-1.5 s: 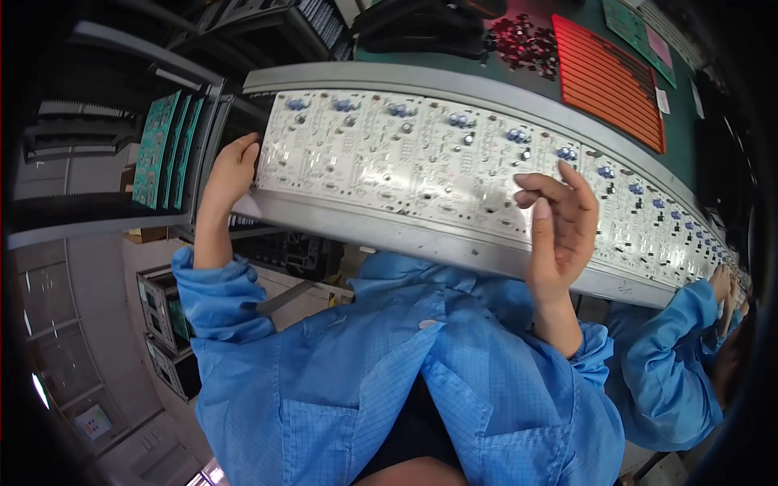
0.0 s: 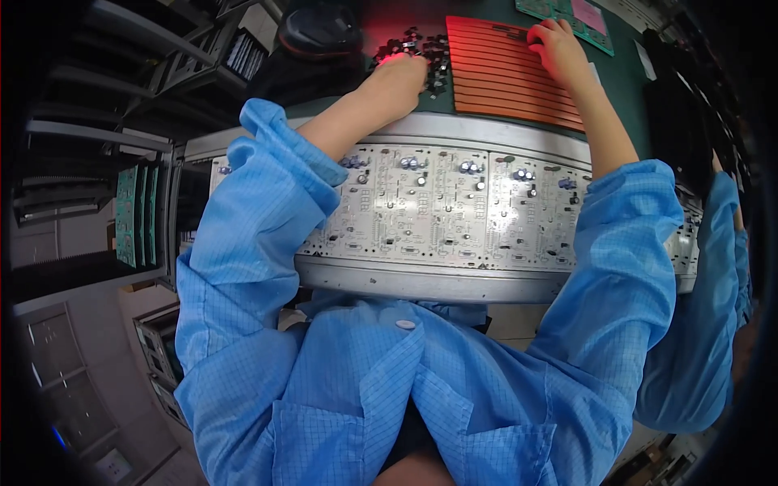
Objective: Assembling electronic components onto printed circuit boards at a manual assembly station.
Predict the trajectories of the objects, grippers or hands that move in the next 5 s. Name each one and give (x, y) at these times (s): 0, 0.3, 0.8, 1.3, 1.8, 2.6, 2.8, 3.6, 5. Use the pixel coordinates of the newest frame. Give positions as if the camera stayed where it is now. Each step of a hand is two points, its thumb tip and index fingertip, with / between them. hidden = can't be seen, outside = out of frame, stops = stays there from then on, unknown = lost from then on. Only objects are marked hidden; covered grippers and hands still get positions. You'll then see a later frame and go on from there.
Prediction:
small black component: hidden (425, 64) (389, 129) (307, 195) (273, 237) hidden hidden hidden hidden
small dark leaded component: hidden hidden (500, 73) (368, 158) (310, 165) (320, 169) (321, 171) hidden (338, 169)
left hand: (414, 87)/(413, 79) (423, 69)/(422, 73) (381, 120)/(396, 117) (299, 202)/(312, 188) (268, 240)/(271, 232) (285, 253)/(284, 245) (287, 256)/(286, 247) (300, 256)/(300, 244) (293, 255)/(296, 248)
right hand: (536, 44)/(530, 34) (532, 37)/(529, 29) (516, 68)/(511, 59) (405, 145)/(404, 130) (342, 155)/(341, 143) (352, 171)/(352, 162) (354, 173)/(352, 164) (372, 161)/(366, 155) (363, 169)/(361, 166)

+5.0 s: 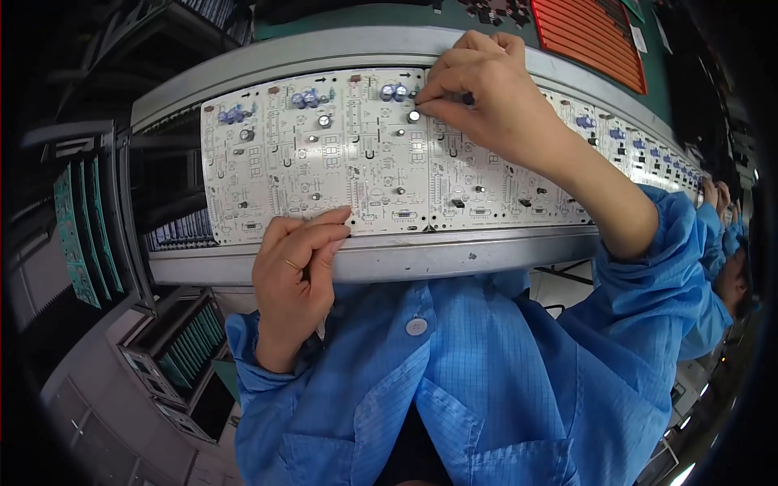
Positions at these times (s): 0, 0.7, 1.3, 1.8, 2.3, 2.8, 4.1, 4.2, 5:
small black component: hidden hidden hidden (331, 223) (347, 214) (390, 189) (401, 198) (402, 200) (430, 203)
small dark leaded component: (417, 104) (418, 106) (434, 111) (434, 111) (434, 111) (434, 111) (434, 111) (434, 111) hidden
small dark leaded component: hidden hidden hidden hidden hidden (582, 83) (566, 145) (565, 148) (456, 133)
left hand: (338, 238)/(344, 228) (335, 239)/(339, 230) (322, 250)/(325, 238) (320, 228)/(321, 216) (327, 221)/(333, 207) (378, 190)/(386, 179) (393, 195)/(405, 185) (392, 201)/(404, 195) (333, 204)/(347, 172)
right hand: (434, 107)/(431, 102) (434, 107)/(439, 102) (510, 38)/(512, 35) outside outside (599, 85)/(584, 62) (585, 145)/(573, 120) (583, 148)/(571, 124) (473, 132)/(462, 109)

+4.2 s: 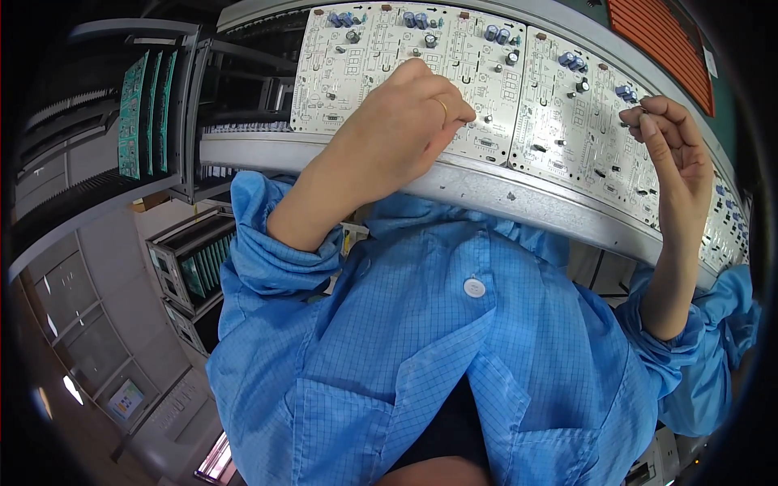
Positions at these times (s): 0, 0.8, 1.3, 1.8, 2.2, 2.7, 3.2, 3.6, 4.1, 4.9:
small black component: (464, 124) (498, 137) stops
small black component: hidden hidden (327, 123) (336, 114) (350, 119) (358, 121) (363, 121) (361, 119) (362, 122) (407, 147)
small dark leaded component: (630, 117) (528, 70) (464, 36) (466, 39) (467, 40) (471, 40) (478, 41) stops
left hand: (455, 123)/(468, 119) (397, 105)/(417, 78) (315, 124)/(334, 99) (331, 113)/(345, 90) (347, 119)/(369, 100) (356, 121)/(378, 108) (359, 120)/(382, 107) (359, 119)/(381, 106) (354, 122)/(372, 107) (399, 149)/(412, 127)
right hand: (648, 124)/(639, 102) (544, 77)/(537, 56) (481, 42)/(479, 31) (486, 44)/(481, 33) (487, 45)/(484, 36) (490, 48)/(487, 39) (497, 61)/(494, 51) (490, 49)/(490, 44) (536, 29)/(527, 18) unknown

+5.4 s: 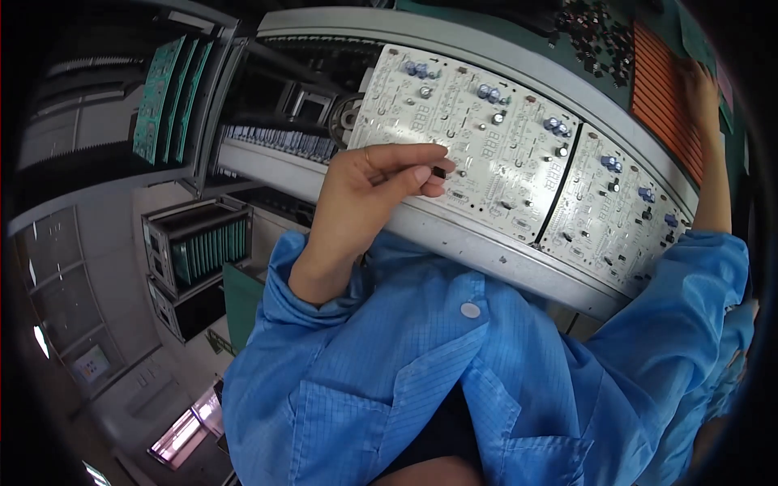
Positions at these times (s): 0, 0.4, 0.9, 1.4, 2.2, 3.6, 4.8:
small black component: (438, 173) (434, 166) (444, 158) (361, 159) (448, 173) (465, 182) (465, 182)
small dark leaded component: hidden (680, 65) (568, 144) (487, 120) (528, 136) (618, 179) (557, 167)
left hand: (421, 169)/(436, 145) (424, 161)/(437, 141) (435, 155)/(446, 138) (360, 159)/(375, 141) (443, 170)/(453, 159) (536, 98)/(540, 87) (399, 99)/(415, 80)
right hand: (685, 65)/(684, 55) (689, 67)/(685, 59) (599, 143)/(593, 122) (508, 116)/(510, 98) (548, 147)/(552, 130) (624, 186)/(624, 171) (581, 172)/(584, 152)

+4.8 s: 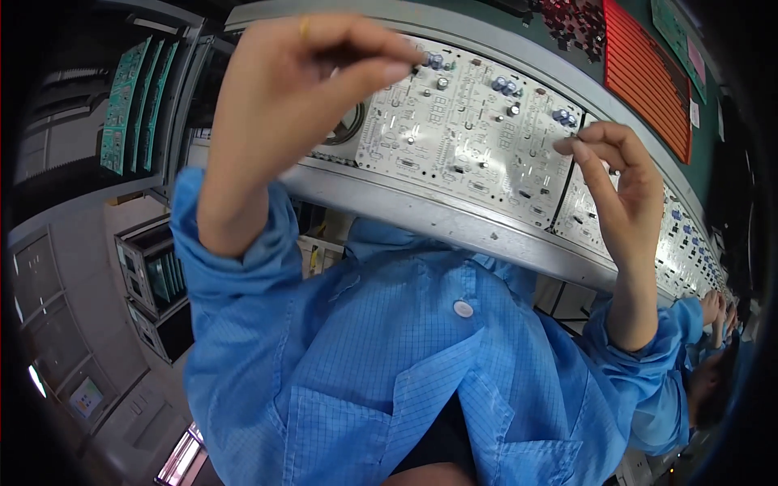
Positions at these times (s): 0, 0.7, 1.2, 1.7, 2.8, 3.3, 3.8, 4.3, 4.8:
small black component: (415, 69) hidden hidden hidden hidden hidden (422, 153) (423, 149) (427, 159)
small dark leaded component: (564, 146) (470, 79) (469, 84) (473, 87) (476, 89) (484, 89) (485, 92) (485, 92) hidden
left hand: (405, 77)/(423, 57) (386, 177)/(390, 170) (386, 186)/(389, 175) (386, 197)/(394, 183) (391, 207)/(399, 195) (393, 211)/(405, 198) (406, 156)/(414, 146) (414, 150)/(426, 139) (415, 162)/(436, 153)
right hand: (581, 151)/(582, 132) (486, 90)/(487, 79) (487, 100)/(488, 88) (493, 105)/(493, 90) (499, 111)/(494, 97) (512, 114)/(502, 102) (569, 189)/(565, 171) (503, 246)/(500, 224) (504, 235)/(502, 220)

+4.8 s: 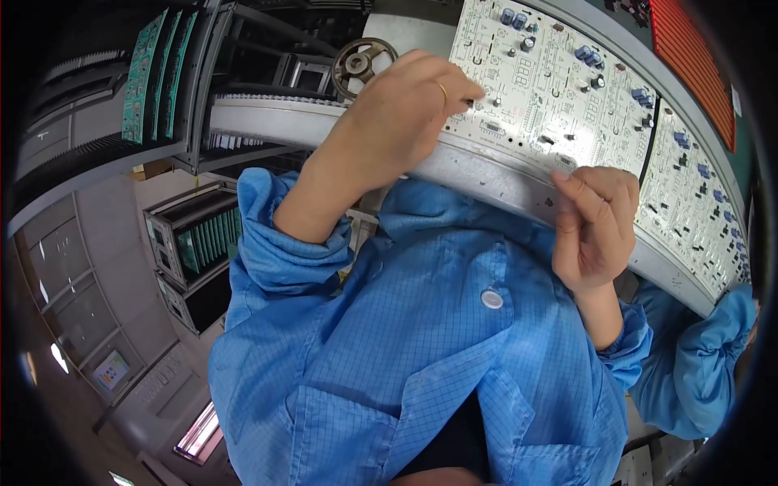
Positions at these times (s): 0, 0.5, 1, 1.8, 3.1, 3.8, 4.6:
white circuit board panel with green underside: (141, 77) (141, 77) (164, 61) (277, 79) (353, 39) outside outside
left hand: (456, 106)/(480, 96) (287, 22)/outside (185, 75)/(165, 63) (141, 148)/(174, 97) (277, 45)/(284, 38) outside outside
right hand: (559, 194)/(558, 173) (602, 200)/(593, 183) (589, 188)/(581, 175) (424, 82)/(420, 41) (442, 110)/outside (715, 186)/(745, 182) unknown

